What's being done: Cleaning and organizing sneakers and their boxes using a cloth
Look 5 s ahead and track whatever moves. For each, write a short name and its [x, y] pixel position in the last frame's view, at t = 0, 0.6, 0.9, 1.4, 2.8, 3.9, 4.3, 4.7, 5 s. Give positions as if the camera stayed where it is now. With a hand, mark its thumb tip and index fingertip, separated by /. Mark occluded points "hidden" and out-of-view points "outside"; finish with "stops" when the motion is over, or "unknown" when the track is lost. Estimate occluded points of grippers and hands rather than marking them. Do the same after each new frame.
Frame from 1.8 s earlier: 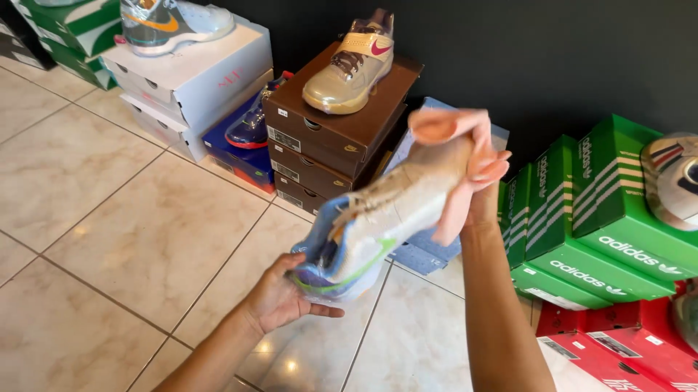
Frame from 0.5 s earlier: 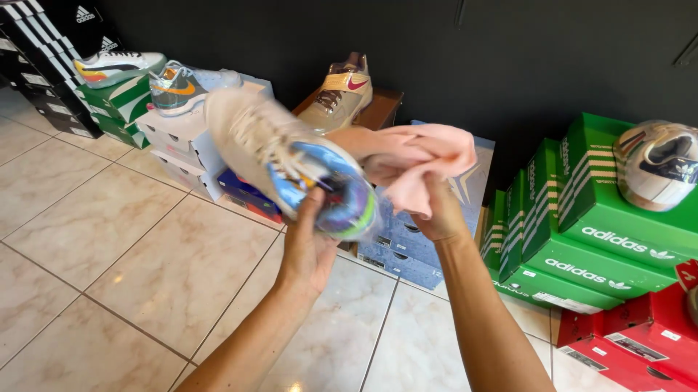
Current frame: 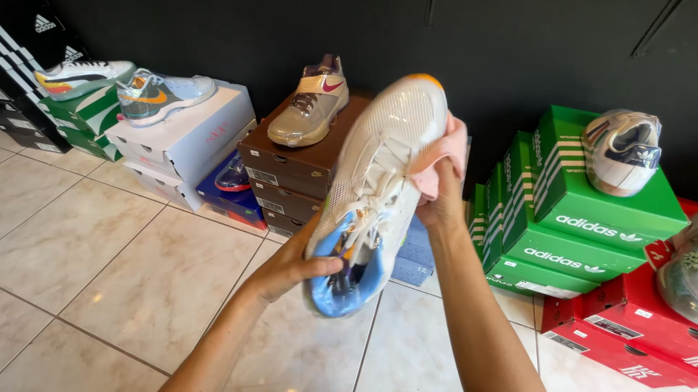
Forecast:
white sneaker with blue collar and green swoosh: [376, 196] [343, 225] [355, 265] [353, 290] [359, 300] [347, 286] [360, 307] [363, 305] [347, 290]
pink cloth: [442, 158] [439, 222] [431, 263] [420, 304] [339, 288] [363, 303] [350, 299] [338, 304] [390, 299]
left hand: [345, 266]/[336, 199] [249, 206]/[281, 218] [276, 232]/[291, 240] [295, 261]/[288, 268] [310, 265]/[303, 275] [301, 264]/[299, 265] [323, 272]/[312, 271] [318, 274]/[315, 281] [299, 269]/[302, 284]
right hand: [443, 151]/[430, 143] [430, 212]/[436, 214] [420, 265]/[433, 269] [408, 320]/[414, 306] [368, 284]/[372, 276] [363, 318]/[365, 272] [361, 292]/[362, 271] [343, 327]/[337, 282] [406, 291]/[402, 276]

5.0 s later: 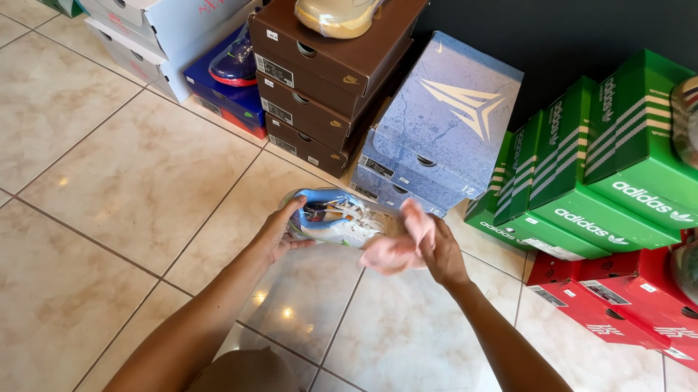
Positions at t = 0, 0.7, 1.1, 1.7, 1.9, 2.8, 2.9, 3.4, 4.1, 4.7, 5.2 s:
white sneaker with blue collar and green swoosh: [354, 225] [382, 231] [361, 215] [356, 293] [352, 285] [350, 262] [350, 264] [363, 242] [381, 218] [420, 243] [467, 200]
pink cloth: [399, 242] [366, 223] [420, 223] [398, 264] [403, 250] [368, 230] [370, 230] [418, 227] [391, 263] [346, 246] [475, 239]
left hand: [307, 194]/[303, 210] [325, 193]/[328, 206] [299, 179]/[299, 186] [337, 219]/[340, 238] [331, 214]/[335, 233] [347, 194]/[361, 206] [349, 197]/[364, 205] [372, 261]/[343, 201] [428, 197]/[424, 176] [437, 242]/[440, 196] [392, 210]/[393, 233]
right hand: [419, 237]/[416, 220] [340, 252]/[339, 211] [437, 207]/[434, 209] [381, 248]/[376, 236] [379, 253]/[379, 233] [358, 265]/[375, 181] [360, 264]/[365, 195] [428, 205]/[415, 200] [501, 209]/[480, 204] [506, 301]/[486, 286] [554, 232]/[526, 218]

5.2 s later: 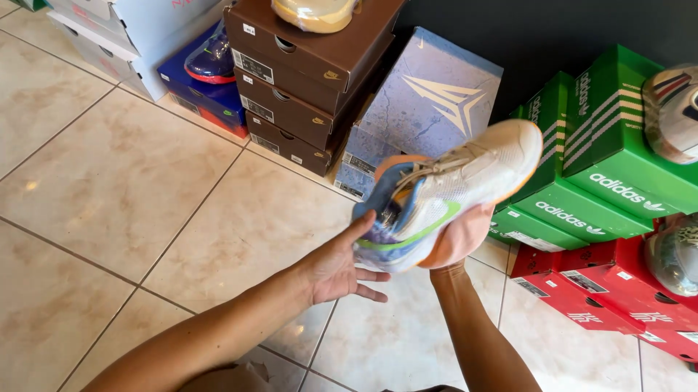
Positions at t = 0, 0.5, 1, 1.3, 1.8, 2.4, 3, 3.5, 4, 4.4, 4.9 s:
white sneaker with blue collar and green swoosh: [447, 196] [365, 181] [365, 236] [365, 239] [341, 224] [343, 222] [269, 246] stops
pink cloth: [456, 234] [449, 216] [348, 232] [349, 234] [383, 232] [378, 224] [466, 193] [436, 156] [374, 205] [426, 149] [349, 203]
light blue JA shoebox: [434, 103] [434, 103] [434, 103] [434, 103] [434, 103] [434, 103] [434, 103] [434, 103] [414, 143] [409, 147] [388, 174]
left hand: [373, 206]/[376, 230] [283, 183]/[267, 184] [304, 203]/[304, 185] [303, 204]/[300, 194] [282, 197]/[284, 191] [290, 197]/[291, 193] [219, 220]/[204, 215] [351, 211]/[345, 199] [341, 157]/[349, 181] [373, 170]/[334, 187] [328, 204]/[307, 205]
right hand: [531, 225]/[504, 212] [528, 200]/[505, 186] [343, 239]/[330, 206] [329, 238]/[322, 205] [379, 248]/[375, 213] [359, 250]/[356, 214] [489, 201]/[481, 178] [430, 177]/[434, 141] [380, 226]/[363, 187] [425, 164]/[428, 131] [349, 226]/[332, 196]

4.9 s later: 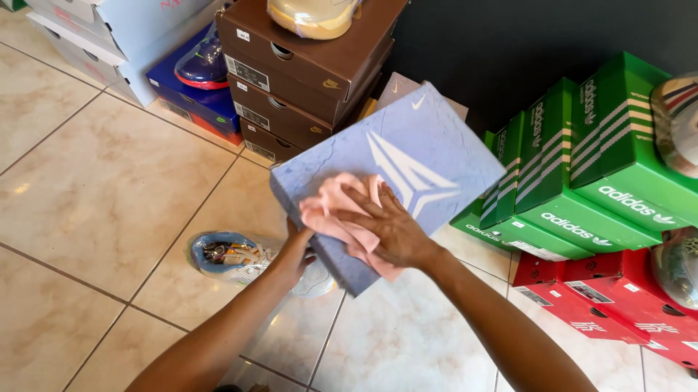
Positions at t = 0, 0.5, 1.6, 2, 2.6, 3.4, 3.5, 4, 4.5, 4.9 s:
pink cloth: [347, 216] [447, 208] [432, 198] [492, 246] [459, 189] [478, 183] [444, 165] [421, 158] [436, 169] [424, 164]
light blue JA shoebox: [387, 183] [349, 211] [386, 211] [398, 222] [401, 207] [406, 206] [409, 201] [410, 200] [404, 204] [395, 201]
left hand: [325, 214]/[302, 214] [250, 196]/[256, 205] [302, 178]/[304, 187] [335, 167]/[328, 177] [334, 153]/[335, 170] [343, 146]/[338, 165] [340, 142]/[336, 161] [335, 142]/[332, 160] [334, 144]/[335, 160] [327, 142]/[332, 156]
right hand: [347, 240]/[329, 209] [435, 192]/[459, 174] [420, 204]/[416, 188] [471, 237]/[513, 218] [427, 176]/[474, 155] [462, 172]/[488, 158] [431, 160]/[461, 141] [402, 164]/[419, 140] [411, 162]/[436, 145] [405, 166]/[421, 144]

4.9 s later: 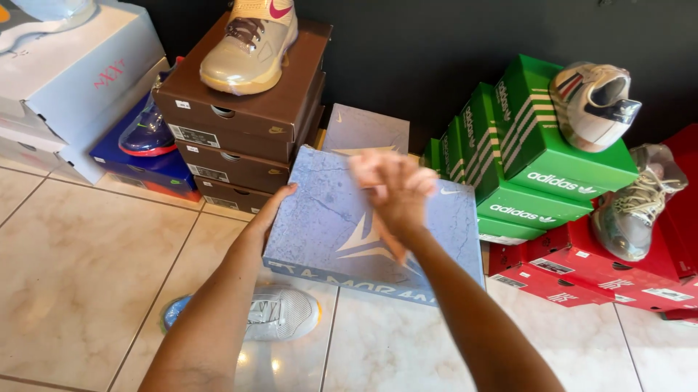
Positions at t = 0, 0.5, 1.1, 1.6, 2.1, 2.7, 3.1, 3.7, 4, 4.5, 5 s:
pink cloth: [390, 183] [364, 253] [491, 300] [478, 305] [464, 293] [421, 219] [339, 185] [407, 184] [449, 171] [345, 151] [439, 163]
light blue JA shoebox: [373, 221] [380, 222] [387, 222] [387, 217] [385, 203] [379, 190] [376, 195] [385, 198] [380, 196] [386, 203] [389, 204]
left hand: [299, 183]/[306, 193] [305, 181]/[308, 194] [308, 182]/[306, 190] [249, 203]/[282, 224] [330, 218]/[302, 232] [342, 219]/[311, 238] [330, 218]/[309, 238] [349, 232]/[316, 240] [348, 236]/[317, 239] [348, 240]/[320, 242] [351, 246]/[320, 249]
right hand: [374, 188]/[384, 166] [364, 286]/[348, 251] [499, 270]/[474, 265] [493, 260]/[464, 262] [471, 247]/[452, 253] [426, 232]/[419, 216] [325, 201]/[324, 177] [406, 196]/[400, 179] [438, 174]/[447, 160] [337, 159]/[335, 148] [423, 168]/[431, 153]

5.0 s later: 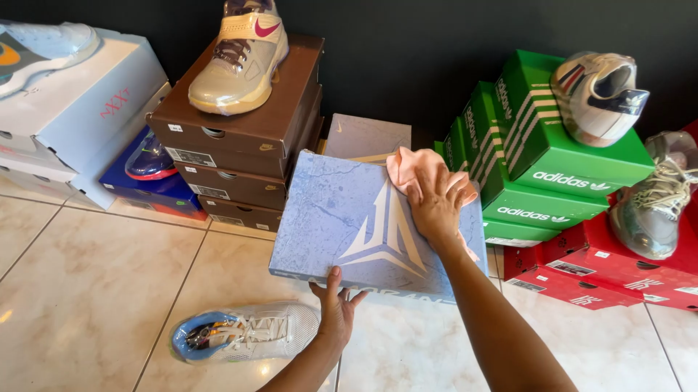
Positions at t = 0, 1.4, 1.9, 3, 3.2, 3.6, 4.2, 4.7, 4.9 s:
pink cloth: [428, 180] [417, 179] [392, 178] [432, 234] [441, 221] [305, 204] [424, 194] [340, 210] [438, 204]
light blue JA shoebox: [377, 225] [379, 227] [377, 223] [373, 226] [371, 227] [374, 224] [373, 226] [370, 226] [362, 225]
left hand: [338, 274]/[312, 275] [337, 276]/[313, 276] [337, 272]/[310, 276] [333, 275]/[307, 280] [331, 276]/[307, 280] [330, 273]/[310, 276] [336, 259]/[308, 279] [324, 255]/[305, 274] [321, 255]/[298, 271]
right hand: [412, 186]/[420, 170] [392, 183]/[409, 163] [382, 191]/[395, 175] [434, 259]/[432, 229] [429, 244]/[433, 227] [301, 226]/[295, 204] [400, 208]/[410, 190] [339, 237]/[335, 215] [431, 229]/[437, 206]

